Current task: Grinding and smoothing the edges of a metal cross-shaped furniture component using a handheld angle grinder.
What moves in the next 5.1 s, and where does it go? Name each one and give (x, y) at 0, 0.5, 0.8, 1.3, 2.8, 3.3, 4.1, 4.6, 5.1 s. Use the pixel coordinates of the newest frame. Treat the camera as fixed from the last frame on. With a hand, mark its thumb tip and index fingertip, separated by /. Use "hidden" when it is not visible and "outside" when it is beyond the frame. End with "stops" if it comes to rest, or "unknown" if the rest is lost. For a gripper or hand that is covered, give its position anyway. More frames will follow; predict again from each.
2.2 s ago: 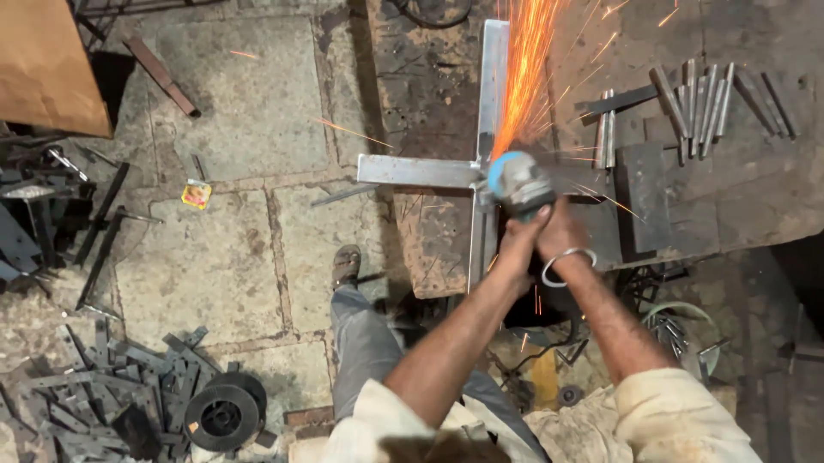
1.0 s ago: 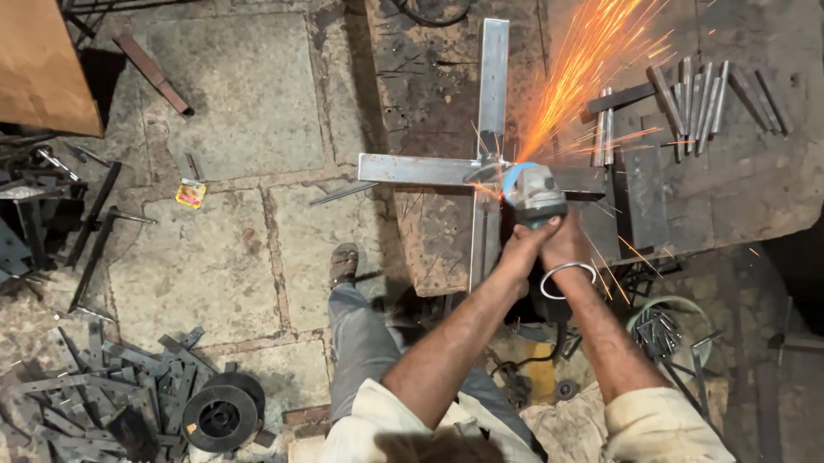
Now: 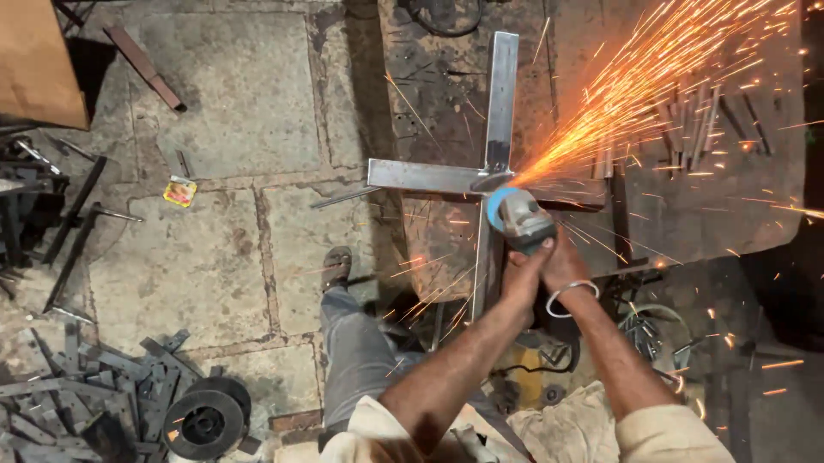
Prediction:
angle grinder with blue disc: (528, 226) (541, 214) (522, 197) (531, 192) (621, 270) (646, 272) (601, 247) (495, 160) (485, 141)
welded metal cross: (494, 183) (494, 183) (494, 183) (494, 183) (440, 136) (462, 84) (448, 158) (461, 142) (461, 142)
left hand: (546, 243)/(547, 243) (557, 229)/(555, 234) (545, 213)/(547, 216) (549, 206)/(550, 213) (454, 226)/(423, 213) (462, 203)/(445, 207) (450, 237)/(423, 245) (492, 200)/(479, 222) (486, 156)/(486, 169)
right hand: (531, 246)/(553, 234) (531, 237)/(559, 221) (511, 229)/(547, 201) (522, 215)/(552, 199) (608, 285)/(594, 275) (630, 289)/(619, 281) (589, 268)/(591, 255) (475, 176)/(491, 168) (458, 157)/(501, 151)

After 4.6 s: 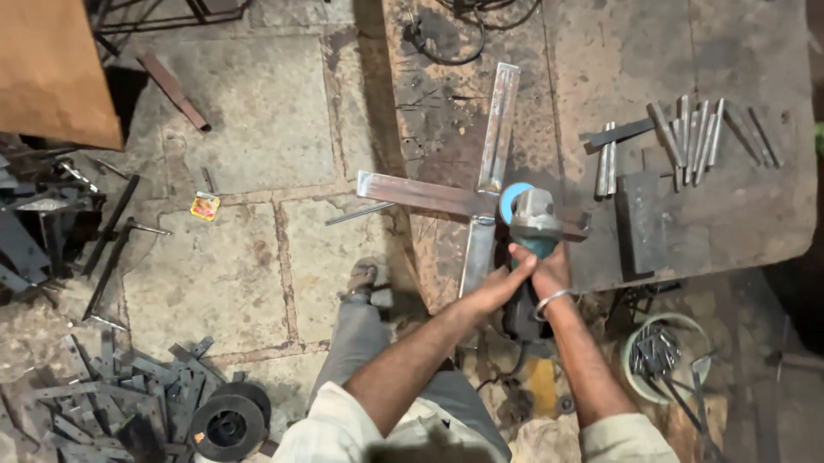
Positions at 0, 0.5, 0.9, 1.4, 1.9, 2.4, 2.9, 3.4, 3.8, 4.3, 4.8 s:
angle grinder with blue disc: (534, 228) (524, 208) (536, 208) (537, 212) (531, 208) (536, 212) (531, 209) (536, 210) (526, 204) (530, 203) (523, 202)
left hand: (533, 269)/(518, 282) (527, 227)/(526, 235) (532, 227)/(534, 232) (535, 230)/(538, 231) (534, 228)/(536, 238) (532, 229)/(535, 238) (532, 230)/(540, 240) (536, 224)/(540, 234) (535, 219)/(537, 227) stops
right hand: (516, 248)/(531, 235) (498, 226)/(540, 217) (504, 225)/(546, 224) (506, 228)/(546, 230) (506, 225)/(548, 227) (504, 228)/(547, 229) (505, 224)/(548, 226) (506, 225)/(552, 220) (502, 222)/(540, 211) (503, 223)/(546, 220) (506, 222)/(553, 214)

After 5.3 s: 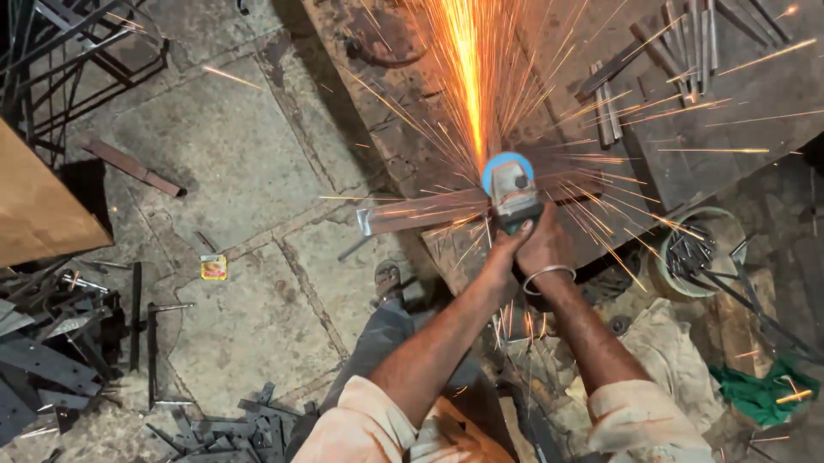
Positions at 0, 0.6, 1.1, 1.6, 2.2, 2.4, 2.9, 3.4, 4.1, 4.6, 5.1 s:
angle grinder with blue disc: (516, 202) (516, 195) (516, 198) (528, 196) (526, 195) (524, 193) (525, 194) (519, 193) (538, 205) (523, 235) (525, 210)
left hand: (530, 220)/(537, 214) (530, 215)/(537, 210) (534, 215)/(542, 216) (534, 216)/(548, 217) (543, 214)/(542, 216) (534, 213)/(543, 215) (537, 213)/(540, 214) (534, 212)/(541, 211) (552, 229)/(556, 230) (540, 241)/(535, 236) (543, 231)/(541, 229)
right hand: (502, 228)/(547, 207) (506, 222)/(547, 199) (504, 223)/(549, 203) (511, 224)/(553, 208) (510, 222)/(559, 194) (505, 225)/(553, 200) (509, 223)/(554, 204) (508, 223)/(555, 196) (518, 234)/(553, 224) (512, 246)/(524, 220) (509, 243)/(526, 208)

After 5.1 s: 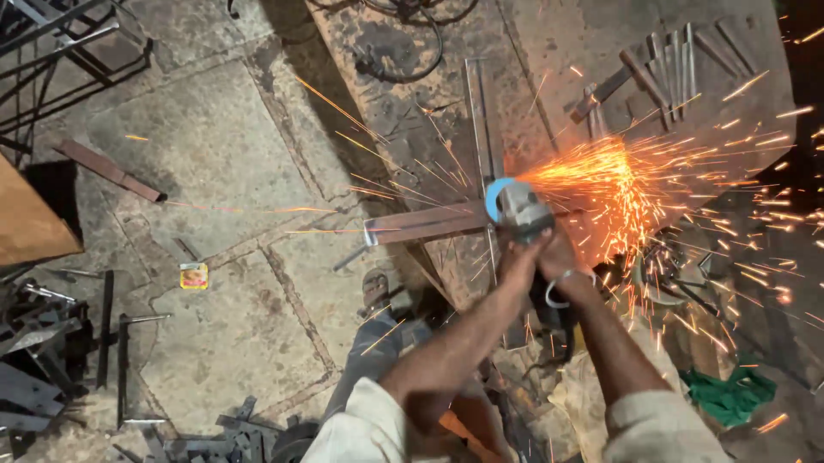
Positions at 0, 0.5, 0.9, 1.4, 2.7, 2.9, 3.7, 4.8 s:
angle grinder with blue disc: (525, 217) (525, 209) (520, 190) (532, 235) (544, 213) (534, 224) (540, 231) (546, 211)
left hand: (544, 238)/(540, 236) (543, 229)/(544, 227) (540, 216)/(540, 220) (547, 255)/(552, 251) (567, 237)/(568, 232) (570, 246)/(565, 238) (570, 251)/(562, 240) (562, 236)/(561, 235)
right hand: (510, 249)/(526, 215) (513, 241)/(530, 222) (509, 226)/(530, 212) (516, 261)/(543, 248) (538, 246)/(571, 211) (535, 246)/(565, 213) (537, 258)/(568, 217) (530, 241)/(581, 222)

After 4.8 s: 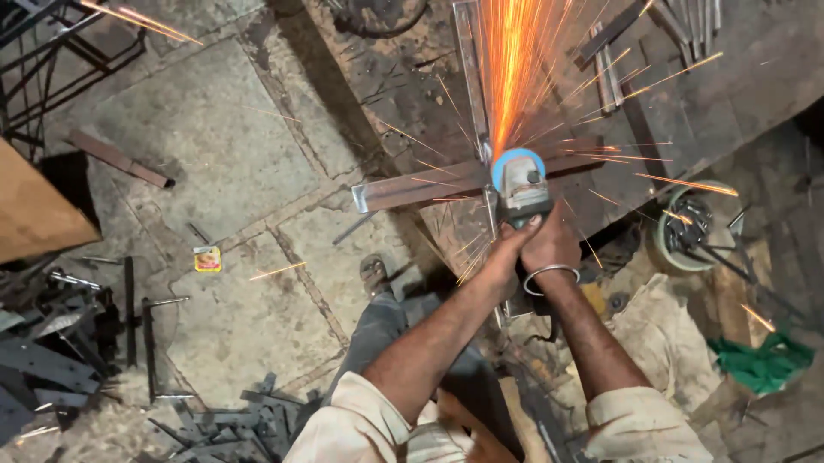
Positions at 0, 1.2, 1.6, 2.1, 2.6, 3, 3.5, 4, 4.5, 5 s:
angle grinder with blue disc: (524, 195) (530, 199) (528, 202) (535, 200) (558, 200) (538, 203) (535, 201) (534, 200) (544, 196) (531, 231)
left hand: (537, 221)/(541, 219) (542, 221)/(547, 221) (539, 224)/(542, 222) (540, 221)/(538, 223) (561, 221)/(572, 226) (546, 222)/(540, 222) (550, 220)/(556, 220) (546, 221)/(554, 224) (554, 221)/(552, 228) (551, 246)/(543, 239)
right hand: (508, 227)/(561, 206) (510, 226)/(556, 215) (509, 228)/(552, 214) (508, 227)/(557, 216) (527, 226)/(572, 222) (512, 230)/(560, 217) (518, 228)/(563, 216) (518, 228)/(567, 212) (522, 228)/(565, 217) (517, 255)/(536, 235)

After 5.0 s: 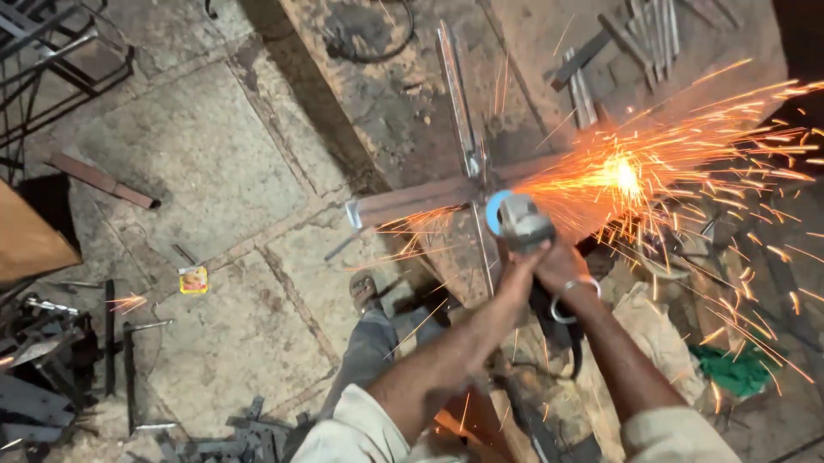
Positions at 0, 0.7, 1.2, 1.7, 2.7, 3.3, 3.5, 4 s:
angle grinder with blue disc: (524, 228) (523, 224) (526, 222) (522, 212) (519, 207) (525, 206) (521, 204) (525, 199)
left hand: (544, 242)/(536, 236) (541, 235)/(552, 241) (545, 241)/(552, 238) (543, 231)/(554, 232) (540, 223)/(553, 211) (550, 225)/(549, 212) (550, 226)/(553, 213) (554, 220)/(557, 207)
right hand: (511, 252)/(528, 232) (518, 243)/(532, 232) (516, 250)/(539, 233) (522, 247)/(565, 215) (527, 238)/(561, 191) (524, 239)/(556, 190) (529, 233)/(558, 186) (532, 226)/(561, 183)

